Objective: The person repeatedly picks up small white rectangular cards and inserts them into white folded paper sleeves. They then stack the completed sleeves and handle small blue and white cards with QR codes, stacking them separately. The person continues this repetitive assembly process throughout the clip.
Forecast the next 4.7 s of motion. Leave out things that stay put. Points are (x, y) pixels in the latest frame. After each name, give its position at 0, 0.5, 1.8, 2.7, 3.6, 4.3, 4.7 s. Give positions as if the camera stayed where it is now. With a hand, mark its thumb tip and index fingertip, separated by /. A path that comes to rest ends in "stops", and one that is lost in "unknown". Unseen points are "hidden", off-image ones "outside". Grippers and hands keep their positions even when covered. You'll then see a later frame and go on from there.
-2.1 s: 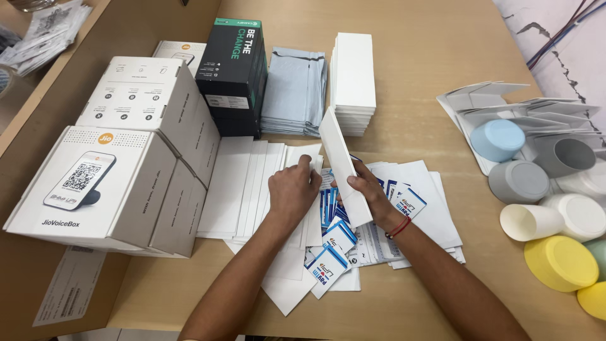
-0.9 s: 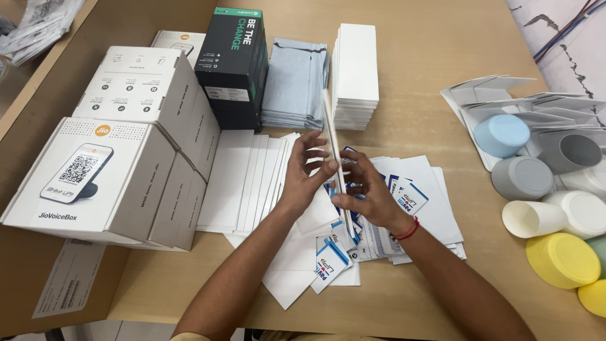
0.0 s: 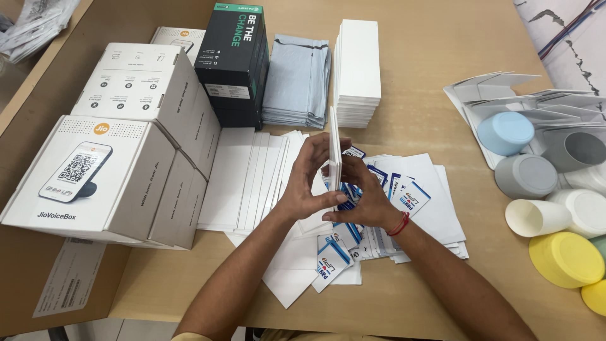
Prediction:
bunch of white cards: (334, 152) (336, 156) (324, 171) (358, 48) (348, 54) (354, 60) (354, 60)
left hand: (342, 198)/(334, 138) (345, 201)/(339, 140) (324, 163)/(330, 146) (326, 163)/(328, 154) (330, 165)/(330, 158) (326, 169)/(321, 155) (321, 180)/(300, 150)
right hand: (324, 219)/(335, 157) (324, 223)/(330, 161) (327, 202)/(330, 160) (342, 61)/(371, 51) (333, 69)/(362, 60) (309, 137)/(321, 119) (322, 216)/(331, 187)

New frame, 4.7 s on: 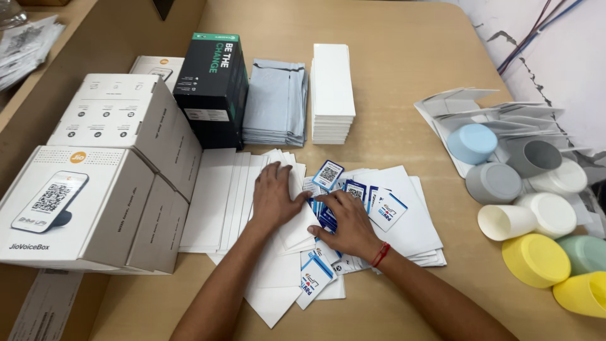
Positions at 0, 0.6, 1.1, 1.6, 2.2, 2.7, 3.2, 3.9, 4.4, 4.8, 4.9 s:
bunch of white cards: (295, 208) (295, 205) (303, 192) (304, 187) (335, 207) (334, 210) (335, 212) (335, 218) stops
left hand: (309, 193)/(287, 166) (310, 190)/(277, 168) (320, 184)/(292, 161) (292, 177)/(260, 158) (308, 198)/(285, 176) (303, 201)/(292, 185) (325, 194)/(322, 185) (306, 199)/(284, 182) (312, 181)/(295, 178) (308, 185)/(297, 175) (303, 191)/(287, 175)
right hand: (311, 229)/(318, 201) (302, 241)/(314, 205) (330, 213)/(329, 193) (339, 227)/(338, 179) (343, 208)/(341, 188) (339, 210)/(336, 190) (331, 211)/(334, 191) (335, 206)/(336, 192) (336, 198)/(334, 191) (336, 205)/(336, 190) (340, 204)/(338, 189)

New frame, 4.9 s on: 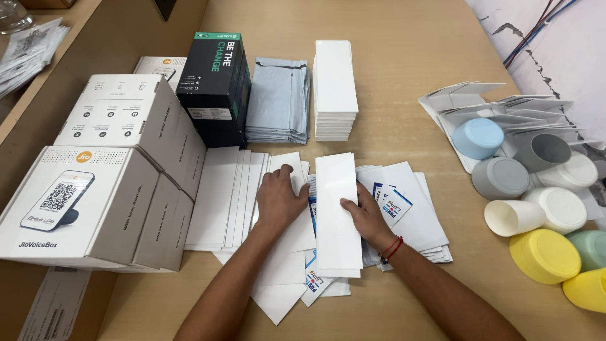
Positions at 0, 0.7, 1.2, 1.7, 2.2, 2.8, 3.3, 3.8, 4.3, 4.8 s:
bunch of white cards: (338, 214) (338, 214) (338, 214) (335, 211) (382, 164) (369, 172) (353, 182) (340, 198) (334, 201) (334, 206)
left hand: (306, 188)/(289, 172) (299, 179)/(289, 169) (318, 181)/(308, 177) (306, 177)/(301, 172) (330, 185)/(334, 161) (340, 201)/(337, 169) (311, 188)/(297, 171) (307, 194)/(287, 181) (296, 167)/(290, 168) (317, 179)/(308, 167)
right hand: (343, 201)/(341, 185) (343, 200)/(340, 185) (342, 193)/(337, 187) (339, 202)/(339, 187) (381, 187)/(401, 160) (359, 195)/(364, 177) (357, 201)/(361, 177) (347, 208)/(347, 184) (339, 212)/(339, 187) (337, 207)/(343, 182)

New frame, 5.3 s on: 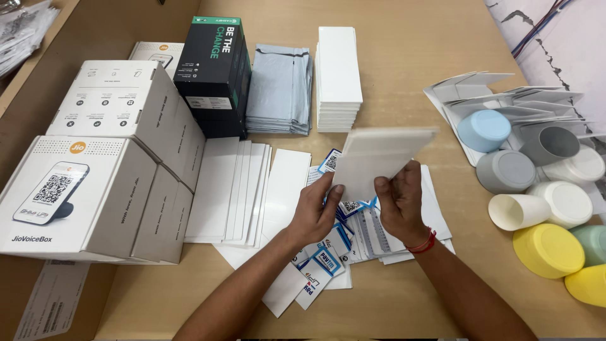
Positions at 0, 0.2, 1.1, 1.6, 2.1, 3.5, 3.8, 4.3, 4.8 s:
bunch of white cards: (377, 163) (370, 167) (369, 167) (381, 165) (376, 170) (392, 179) (376, 161) (377, 157) (354, 60)
left hand: (340, 186)/(344, 179) (338, 185)/(341, 184) (346, 191)/(342, 172) (342, 235)/(353, 176) (347, 243)/(357, 175) (345, 243)/(352, 196) (349, 235)/(357, 191) (348, 236)/(356, 192) (346, 224)/(349, 188)
right hand: (380, 180)/(388, 162) (377, 181)/(379, 168) (359, 189)/(363, 167) (373, 188)/(361, 180) (368, 198)/(364, 162) (391, 200)/(437, 144) (354, 214)/(375, 160) (354, 204)/(376, 153) (336, 76)/(363, 45)

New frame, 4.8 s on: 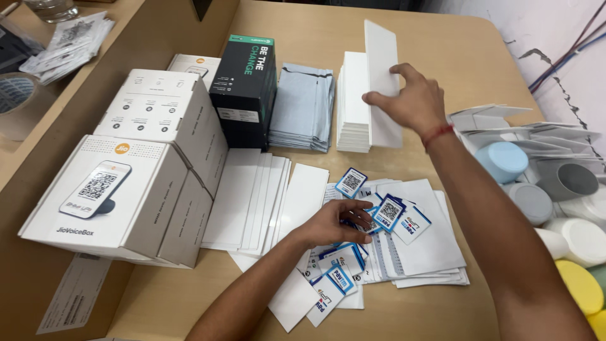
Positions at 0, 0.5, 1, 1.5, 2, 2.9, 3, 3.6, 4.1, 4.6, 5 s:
bunch of white cards: (383, 85) (365, 79) (361, 85) (364, 90) stops
bunch of white cards: (303, 201) (303, 201) (303, 201) (303, 201) (304, 216) (300, 216) (299, 217) (324, 212) (349, 220) stops
left hand: (366, 242)/(370, 207) (367, 235)/(369, 208) (366, 236)/(369, 210) (337, 198)/(331, 183) (321, 198)/(307, 187) (320, 199)/(306, 190) (318, 196)/(307, 189) (318, 179)/(313, 176) (332, 187)/(321, 186) (291, 190)/(269, 168) (287, 186)/(254, 164)
right hand: (366, 100)/(393, 73) (345, 89)/(373, 77) (341, 96)/(371, 87) (336, 120)/(348, 106) (339, 234)/(346, 213) (339, 235)/(346, 216) (340, 236)/(347, 216) (344, 231)/(351, 210) (357, 220)/(353, 207) stops

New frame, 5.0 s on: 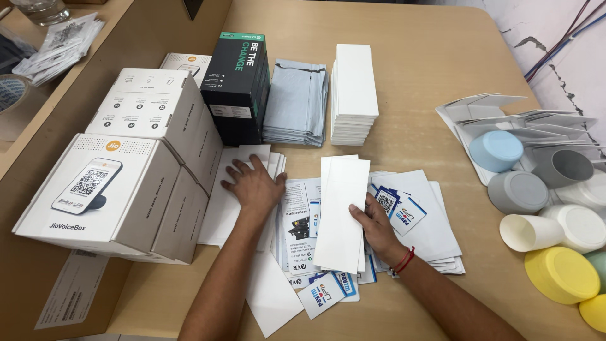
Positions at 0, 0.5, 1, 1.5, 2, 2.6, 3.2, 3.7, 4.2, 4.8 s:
bunch of white cards: (342, 214) (342, 216) (341, 215) (341, 215) (345, 209) (343, 202) (372, 180) (383, 183) (387, 183) (387, 193)
single white card: (239, 192) (251, 192) (255, 192) (274, 183) (284, 172) (332, 199) hidden hidden hidden hidden
left hand: (282, 178)/(249, 156) (283, 177)/(261, 170) (282, 183)/(261, 165) (282, 168)/(277, 171) (274, 151)/(273, 146) (322, 177)/(323, 172) (353, 194)/(350, 178) (360, 206)/(357, 185) (352, 250)/(369, 194) (359, 260)/(371, 206)
right hand: (351, 207)/(347, 195) (348, 209)/(346, 197) (348, 208)/(345, 198) (348, 209)/(344, 198) (353, 207)/(349, 193) (350, 209)/(351, 187) (368, 201)/(374, 173) (370, 202)/(375, 182) (374, 211)/(369, 190) (388, 197)/(404, 149)

